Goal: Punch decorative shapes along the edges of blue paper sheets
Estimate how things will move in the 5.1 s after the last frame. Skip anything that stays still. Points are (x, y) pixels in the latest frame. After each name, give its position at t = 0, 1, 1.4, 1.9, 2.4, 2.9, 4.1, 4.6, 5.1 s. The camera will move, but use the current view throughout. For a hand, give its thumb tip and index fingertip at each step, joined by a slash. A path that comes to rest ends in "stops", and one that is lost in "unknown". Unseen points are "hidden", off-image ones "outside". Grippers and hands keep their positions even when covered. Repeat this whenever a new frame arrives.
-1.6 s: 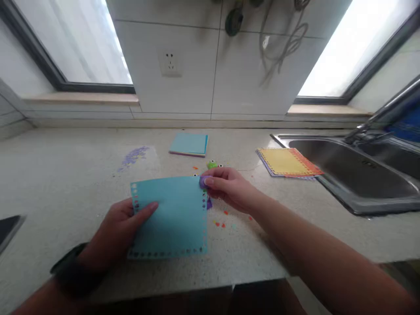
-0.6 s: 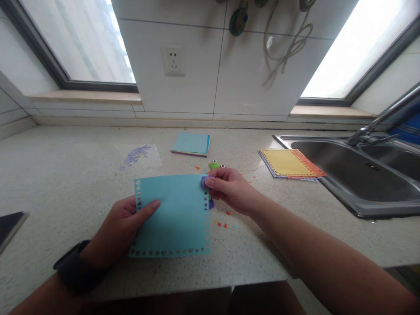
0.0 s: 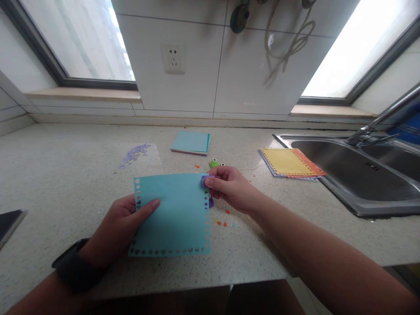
light blue paper sheet with punched edges: (172, 214) (172, 215) (171, 215) (172, 216) (171, 214) (173, 222) (189, 227) (201, 156) (203, 144)
purple craft punch: (206, 182) (205, 182) (205, 183) (206, 184) (217, 172) (222, 200) hidden hidden (224, 183)
left hand: (161, 201)/(164, 201) (161, 202)/(164, 200) (161, 202)/(165, 200) (161, 203)/(166, 199) (160, 201)/(165, 198) (161, 202)/(164, 192) (194, 201)/(202, 179) (128, 111)/(169, 137) (193, 158)/(191, 172)
right hand: (203, 181)/(208, 184) (202, 181)/(209, 185) (202, 181)/(210, 184) (203, 182)/(211, 184) (215, 168)/(216, 175) (223, 207)/(218, 205) (221, 184)/(219, 195) (233, 160)/(230, 166) (221, 161)/(220, 162)

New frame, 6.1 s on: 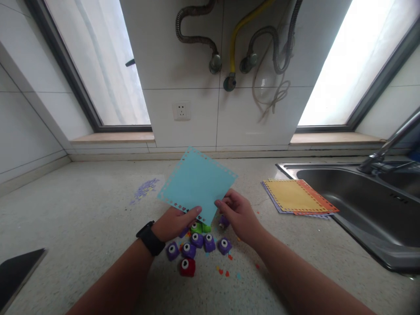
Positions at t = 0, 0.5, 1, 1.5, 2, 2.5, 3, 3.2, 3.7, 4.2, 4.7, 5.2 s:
light blue paper sheet with punched edges: (198, 185) (196, 184) (196, 184) (197, 184) (196, 184) (201, 184) (204, 183) (204, 184) (194, 181) (189, 178) (186, 178) (179, 175)
left hand: (202, 207)/(189, 226) (202, 207)/(196, 225) (203, 208)/(198, 223) (203, 208)/(195, 226) (204, 208)/(195, 226) (203, 209)/(191, 229) (197, 209)/(188, 226) (197, 210)/(187, 227) (196, 208)/(186, 225) (196, 201)/(189, 221) (196, 199)/(191, 219) (191, 195)/(183, 214)
right hand: (215, 202)/(215, 200) (216, 202)/(216, 201) (216, 201)/(216, 199) (217, 202)/(216, 200) (217, 201)/(217, 200) (220, 197)/(220, 196) (225, 192)/(225, 192) (224, 192)/(224, 192) (227, 191)/(223, 187) (226, 203)/(223, 203) (226, 198)/(223, 196) (226, 213)/(219, 212)

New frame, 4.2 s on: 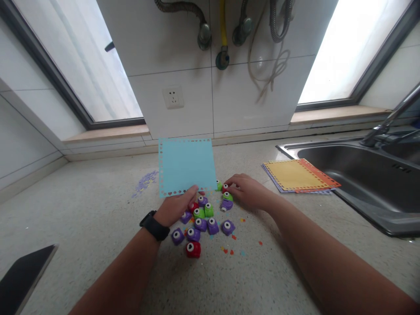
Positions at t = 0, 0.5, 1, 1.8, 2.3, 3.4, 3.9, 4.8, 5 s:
light blue paper sheet with punched edges: (187, 166) (184, 166) (177, 164) (177, 164) (180, 164) (181, 166) (182, 166) (189, 167) (190, 164)
purple craft punch: (226, 206) (226, 206) (225, 206) (228, 182) (239, 167) (237, 172) (235, 173) (222, 187) (218, 189)
left hand: (196, 188)/(191, 208) (196, 186)/(193, 205) (191, 182)/(185, 202) (192, 182)/(186, 203) (196, 183)/(190, 208) (203, 187)/(194, 210) stops
right hand: (227, 188)/(224, 188) (227, 183)/(224, 181) (227, 197)/(221, 197) (227, 186)/(224, 179) (242, 173)/(237, 162) (232, 177)/(233, 168) (232, 176)/(232, 168) (220, 188)/(218, 185) (218, 189)/(215, 187)

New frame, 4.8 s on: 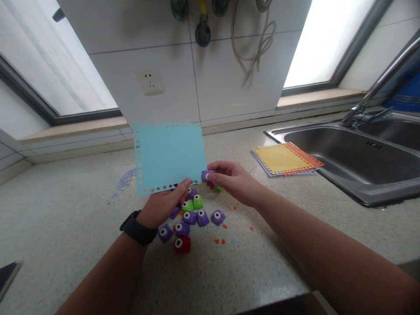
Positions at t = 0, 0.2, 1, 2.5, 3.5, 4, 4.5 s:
right hand: (206, 177)/(204, 175) (204, 179)/(201, 177) (202, 180)/(202, 183) stops

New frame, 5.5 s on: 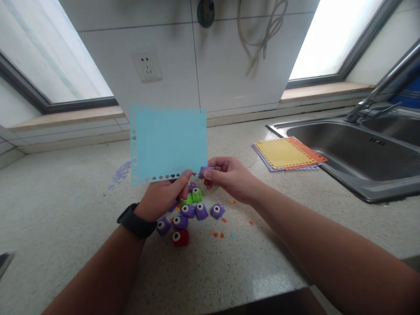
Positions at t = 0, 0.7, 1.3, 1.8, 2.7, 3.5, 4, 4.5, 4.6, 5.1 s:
light blue paper sheet with punched edges: (169, 144) (163, 143) (175, 141) (191, 150) (210, 128) (199, 138) stops
purple craft punch: (205, 173) (213, 162) (211, 185) (209, 190) stops
left hand: (191, 170)/(182, 200) (186, 166)/(189, 185) (180, 168)/(177, 186) (183, 174)/(180, 186) (185, 176)/(194, 182) (177, 165)/(181, 182) (177, 164)/(178, 178) stops
right hand: (202, 174)/(205, 174) (209, 160)/(209, 163) (205, 189)/(207, 188) (204, 183)/(197, 179) (217, 149)/(217, 169) (211, 158)/(213, 177) (204, 166)/(207, 174) (203, 171)/(203, 170) (203, 170)/(204, 171) (206, 163)/(208, 175)

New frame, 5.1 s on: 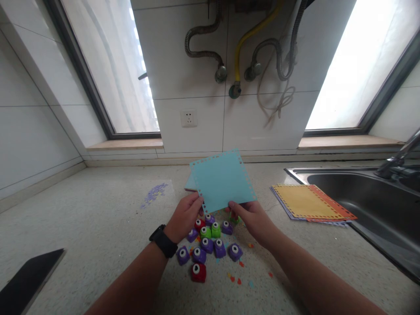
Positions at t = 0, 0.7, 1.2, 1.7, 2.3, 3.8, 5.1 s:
light blue paper sheet with punched edges: (222, 181) (221, 182) (216, 184) (207, 177) (202, 172) (204, 174) (214, 179)
green craft punch: (235, 219) (235, 219) (235, 219) (233, 217) (240, 194) (246, 194) (222, 215)
left hand: (204, 196)/(202, 209) (206, 201)/(204, 213) (211, 209)/(205, 227) (209, 201)/(203, 224) (207, 196)/(199, 218) (214, 202)/(210, 220) (217, 207)/(208, 227)
right hand: (228, 201)/(228, 212) (229, 201)/(229, 213) (230, 202)/(233, 213) (233, 213)/(238, 213) (239, 195)/(244, 193) (240, 201)/(244, 192) (221, 212)/(221, 220)

